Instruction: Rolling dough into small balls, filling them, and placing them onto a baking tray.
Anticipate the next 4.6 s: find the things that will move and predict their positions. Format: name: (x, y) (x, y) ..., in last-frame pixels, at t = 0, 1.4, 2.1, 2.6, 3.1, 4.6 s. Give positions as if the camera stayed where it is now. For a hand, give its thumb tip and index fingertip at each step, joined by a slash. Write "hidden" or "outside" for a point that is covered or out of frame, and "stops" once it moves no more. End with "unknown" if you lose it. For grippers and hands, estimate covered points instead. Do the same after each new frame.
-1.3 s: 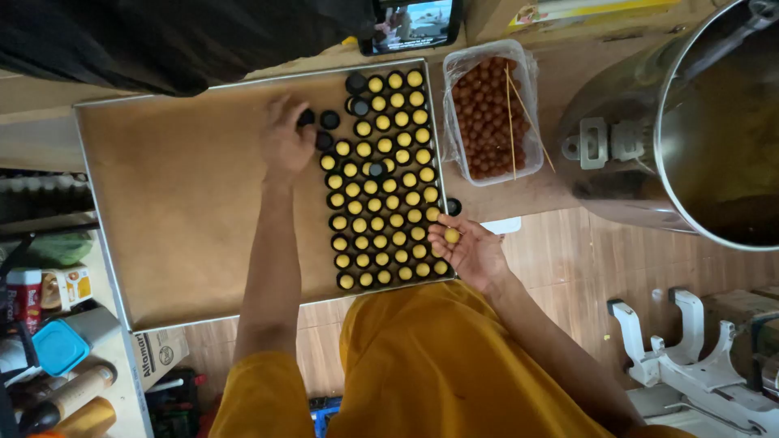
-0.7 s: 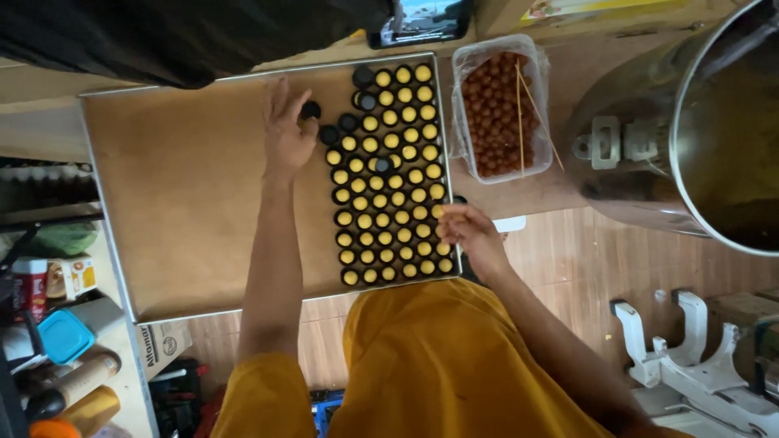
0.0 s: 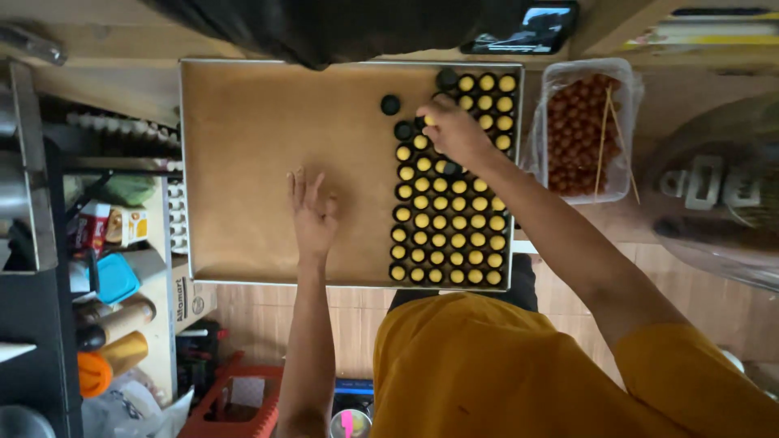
small yellow dough ball: (430, 119) (468, 173) (459, 171) (447, 124) (419, 119) (469, 114)
left hand: (330, 197)/(320, 173) (465, 186)/(461, 148) (464, 188)/(445, 149) (399, 193)/(373, 170) (371, 207)/(347, 191) (492, 207)/(478, 176)
right hand: (426, 130)/(420, 114) (497, 148)/(454, 146) (465, 160)/(444, 153) (446, 135)/(440, 117) (431, 129)/(418, 111) outside

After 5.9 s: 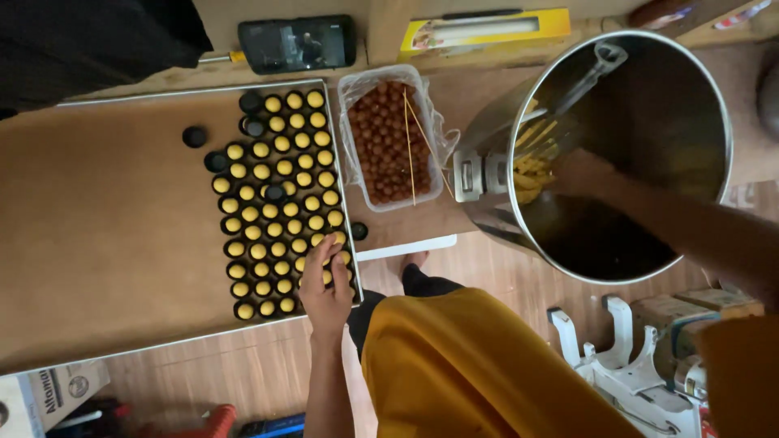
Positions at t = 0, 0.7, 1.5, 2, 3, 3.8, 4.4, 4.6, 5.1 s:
piece of yellow dough: hidden (575, 185) (623, 200) (639, 188) (560, 200) hidden hidden hidden hidden
left hand: (336, 256)/(330, 237) (508, 237)/(520, 208) (621, 216)/(637, 198) (584, 189)/(592, 165) (580, 139)/(599, 105) (640, 218)/(653, 152) (625, 345)/(700, 297) (662, 399)/(762, 332) (669, 374)/outside
right hand: (546, 185)/(556, 177) (582, 195)/(571, 172) (612, 207)/(612, 187) (658, 191)/(648, 177) (648, 255)/(626, 201) (701, 190)/(653, 127) (635, 186)/(526, 155) (639, 190)/(525, 159) (667, 190)/(563, 158)

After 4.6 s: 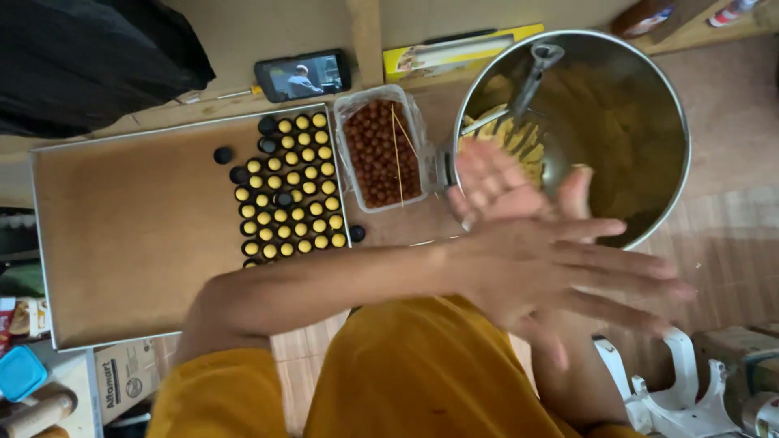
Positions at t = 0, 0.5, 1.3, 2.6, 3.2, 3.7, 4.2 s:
left hand: (572, 351)/(660, 281) (566, 321)/(677, 236) (547, 313)/(613, 262) (518, 251)/(587, 153) (496, 209)/(491, 99) (617, 316)/(676, 211) (631, 290)/(689, 208)
right hand: (577, 168)/(472, 148) (603, 166)/(487, 139) (538, 163)/(457, 145) (629, 199)/(598, 110) (575, 167)/(510, 94) (599, 142)/(506, 104) (633, 149)/(555, 98)

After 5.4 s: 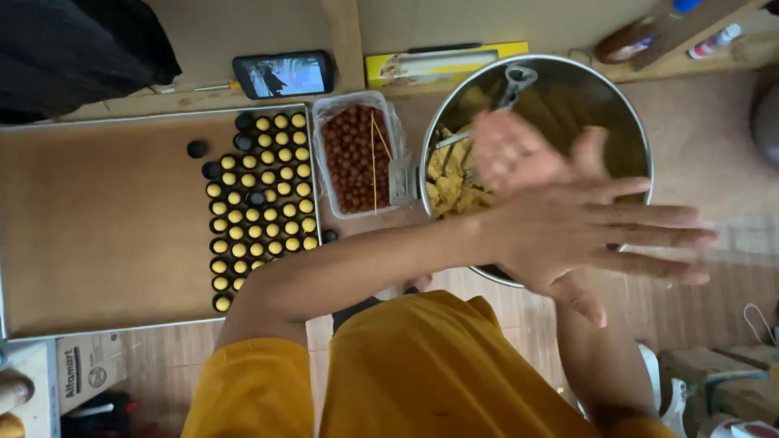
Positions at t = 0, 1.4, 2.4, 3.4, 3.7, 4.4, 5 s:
piece of yellow dough: hidden (543, 241) hidden (488, 191) (490, 190) (519, 220) (379, 206)
left hand: (619, 303)/(695, 229) (522, 171)/(583, 155) (524, 170)/(583, 167) (455, 122)/(521, 115) (459, 122)/(524, 114) (497, 153)/(560, 142) (327, 163)/(381, 123)
right hand: (596, 138)/(495, 122) (660, 187)/(652, 106) (604, 200)/(644, 133) (518, 267)/(499, 196) (518, 266)/(498, 198) (597, 201)/(608, 113) (549, 235)/(526, 155)

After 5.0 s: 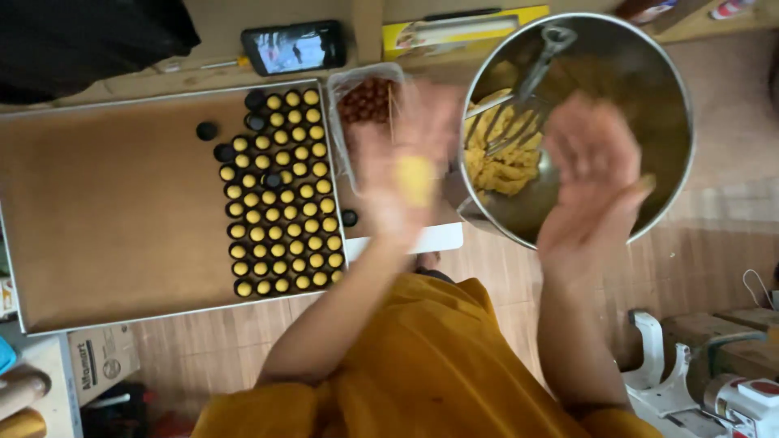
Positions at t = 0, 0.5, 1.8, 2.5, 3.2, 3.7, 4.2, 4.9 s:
piece of yellow dough: (414, 179) (276, 267) (274, 252) (277, 246) (272, 217) (281, 214) (266, 210) (310, 198)
wooden skewer: (391, 103) (391, 103) (381, 154) (380, 156) (331, 212) (308, 221) (371, 125) (328, 133)
brown filling ball: hidden hidden hidden hidden hidden (303, 221) (262, 206) (316, 200)
left hand: (361, 133)/(414, 90) (233, 240)/(272, 212) (244, 219)/(280, 199) (251, 214)/(283, 196) (246, 186)/(279, 160) (293, 212)/(286, 149) (264, 190)/(257, 145) (274, 160)/(317, 127)
right hand: (619, 200)/(581, 118) (378, 152)/(380, 123) (410, 179)/(404, 168) (403, 179)/(396, 165) (372, 223)/(349, 212) (357, 237)/(341, 235) (391, 169)/(393, 142) (337, 201)/(347, 153)

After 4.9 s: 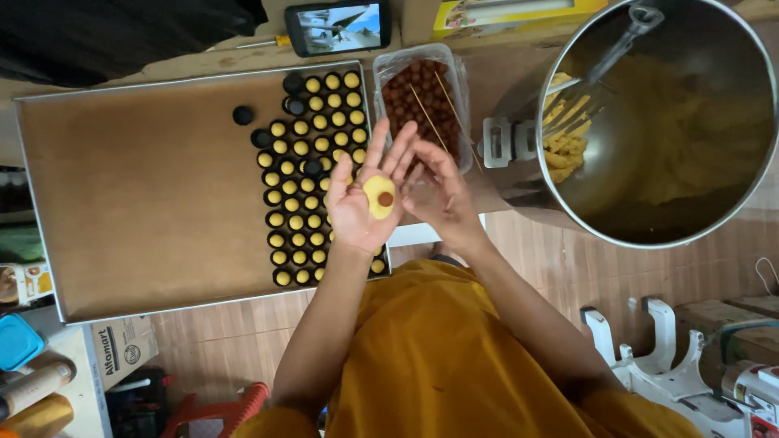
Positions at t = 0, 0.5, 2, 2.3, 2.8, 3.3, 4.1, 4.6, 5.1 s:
piece of yellow dough: (379, 196) (391, 209) (385, 195) (389, 197) (390, 198) (399, 205) (397, 209) (384, 209) (381, 201)
brown filling ball: (385, 198) hidden (395, 199) (397, 198) (399, 202) (402, 206) (402, 209) hidden hidden
left hand: (344, 155)/(386, 120) (401, 196)/(395, 123) (341, 169)/(385, 141) (349, 166)/(391, 142) (351, 169)/(388, 143) (362, 161)/(409, 141) (373, 154)/(415, 158) (394, 173)/(400, 140) (387, 179)/(383, 123)
right hand: (405, 200)/(417, 148) (403, 209)/(415, 187) (396, 221)/(395, 193) (399, 213)/(400, 187) (397, 222)/(400, 191) (421, 201)/(406, 181) (417, 210)/(393, 189) (406, 229)/(390, 199) (413, 212)/(405, 177)

